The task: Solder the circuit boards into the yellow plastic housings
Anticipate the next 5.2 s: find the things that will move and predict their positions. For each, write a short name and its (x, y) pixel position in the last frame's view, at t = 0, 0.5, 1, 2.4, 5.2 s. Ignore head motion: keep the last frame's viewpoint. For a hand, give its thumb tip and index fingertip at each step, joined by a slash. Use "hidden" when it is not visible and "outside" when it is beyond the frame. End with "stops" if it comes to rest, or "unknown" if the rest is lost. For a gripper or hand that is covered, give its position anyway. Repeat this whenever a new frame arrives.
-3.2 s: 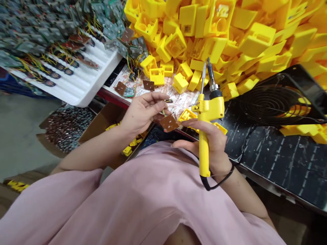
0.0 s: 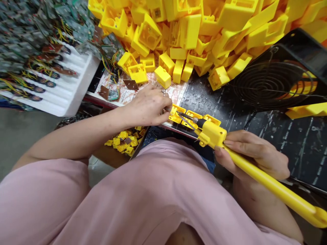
yellow soldering gun: (212, 135) (218, 130) (223, 133) (214, 134) (217, 109)
left hand: (167, 112)/(165, 113) (167, 109)/(167, 110) (165, 112)/(167, 114) (168, 111)/(165, 112) (148, 79)/(143, 67)
right hand: (216, 145)/(221, 145) (216, 139)/(240, 128) (220, 141)/(246, 131) (215, 143)/(234, 130) (191, 127)/(193, 117)

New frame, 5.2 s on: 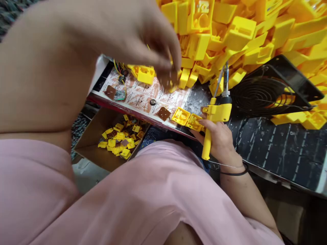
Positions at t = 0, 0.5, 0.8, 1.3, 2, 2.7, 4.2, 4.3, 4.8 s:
yellow soldering gun: (218, 113) (238, 122) (262, 132) (212, 130) (213, 130) (231, 128) (243, 147) (239, 147) (226, 141)
left hand: (157, 83)/(152, 71) (173, 104)/(172, 102) (171, 107)/(171, 108) (174, 106)/(170, 108) (174, 106)/(171, 108) (175, 100)/(174, 100) (185, 117)/(182, 120) (186, 117)/(181, 120) (188, 114)/(184, 116)
right hand: (194, 129)/(197, 120) (217, 142)/(226, 128) (270, 154)/(283, 123) (210, 139)/(219, 140) (212, 140)/(221, 145) (227, 135)/(249, 125) (237, 154)/(268, 145) (232, 155)/(261, 146) (219, 151)/(234, 153)

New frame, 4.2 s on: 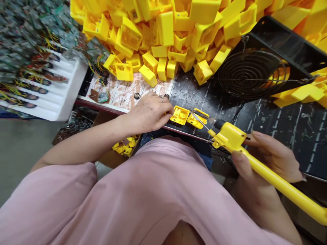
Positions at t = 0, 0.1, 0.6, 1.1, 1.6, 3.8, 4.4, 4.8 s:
yellow soldering gun: (229, 137) (223, 139) (209, 133) (223, 132) (223, 131) (238, 117) (223, 107) (205, 104)
yellow plastic housing: hidden hidden hidden hidden hidden (166, 111) (139, 122) hidden
yellow plastic housing: (179, 115) (179, 115) (180, 115) (181, 115) (181, 115) (179, 115) (157, 125) hidden
yellow plastic housing: (197, 119) (197, 119) (197, 119) (197, 119) (197, 119) (197, 119) (197, 119) (183, 114)
left hand: (169, 112)/(167, 115) (169, 111)/(167, 115) (171, 107)/(170, 110) (173, 108)/(171, 110) (172, 109)/(171, 108) (162, 102)/(164, 91) (148, 129)/(154, 112) (147, 89)/(151, 75)
right hand: (224, 147)/(254, 134) (219, 148)/(244, 135) (204, 144)/(217, 146) (222, 146)/(226, 148) (218, 140)/(249, 125) (218, 140)/(251, 122) (193, 127)/(198, 118) (182, 123)/(182, 114)

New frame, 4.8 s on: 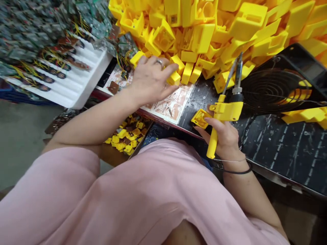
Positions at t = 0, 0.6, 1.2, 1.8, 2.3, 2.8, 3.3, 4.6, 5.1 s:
yellow soldering gun: (226, 112) (231, 111) (232, 111) (216, 108) (216, 109) (218, 106) (223, 107) (235, 118) (237, 122)
yellow plastic housing: (201, 118) (205, 118) (206, 118) (203, 120) (204, 122) (206, 122) (208, 122) (213, 123) (216, 122)
yellow plastic housing: (173, 78) (182, 112) (188, 109) (199, 118) stops
yellow plastic housing: (149, 70) (149, 70) (149, 70) (151, 71) (166, 106) (185, 110) stops
left hand: (171, 90)/(175, 77) (180, 121)/(185, 98) (179, 113)/(199, 96) (156, 79)/(162, 62) (164, 118)/(167, 96) (181, 113)/(185, 98) (123, 82)/(120, 85) (160, 106)/(157, 109) (161, 105)/(157, 108)
right hand: (197, 127)/(203, 117) (199, 127)/(208, 115) (201, 127)/(209, 116) (192, 126)/(197, 114) (190, 125)/(195, 112) (199, 122)/(201, 111) (196, 123)/(203, 111) (210, 127)/(214, 130) (212, 137)/(215, 134)

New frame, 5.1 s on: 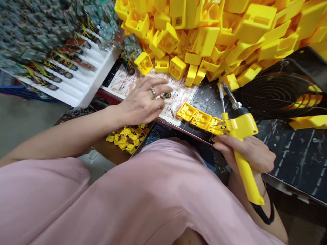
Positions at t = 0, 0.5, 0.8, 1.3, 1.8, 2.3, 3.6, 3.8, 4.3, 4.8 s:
yellow soldering gun: (240, 127) (261, 137) (228, 132) (212, 128) (228, 129) (229, 132) (207, 98) (204, 101) (215, 102) hidden
left hand: (164, 106)/(159, 109) (179, 105)/(178, 107) (179, 105)/(177, 107) (179, 106)/(177, 108) (179, 105)/(177, 107) (173, 110)/(171, 104) (178, 110)/(180, 112) (176, 108)/(175, 110) (178, 110)/(177, 114) (178, 112)/(176, 114)
right hand: (214, 140)/(217, 138) (310, 156)/(281, 128) (229, 140)/(249, 129) (209, 138)/(219, 142) (223, 139)/(236, 135) (228, 140)/(241, 132) (187, 114)/(182, 110) (183, 116)/(182, 110) (186, 120)/(191, 112) unknown

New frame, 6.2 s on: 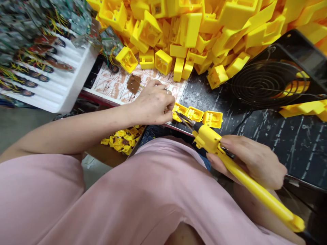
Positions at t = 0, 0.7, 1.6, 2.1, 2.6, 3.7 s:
yellow soldering gun: (207, 139) (217, 133) (205, 139) (232, 129) (265, 117) (212, 103)
yellow plastic housing: (195, 115) (195, 115) (195, 115) (195, 115) (195, 115) (187, 109)
yellow plastic housing: (179, 112) (180, 112) (181, 113) (180, 112) (179, 113) (170, 109)
left hand: (169, 110)/(166, 112) (169, 109)/(168, 111) (171, 110)/(168, 111) (169, 110)/(167, 111) (169, 110)/(167, 112) (142, 75)/(139, 77)
right hand: (211, 151)/(216, 142) (219, 141)/(233, 137) (206, 148)/(210, 155) unknown

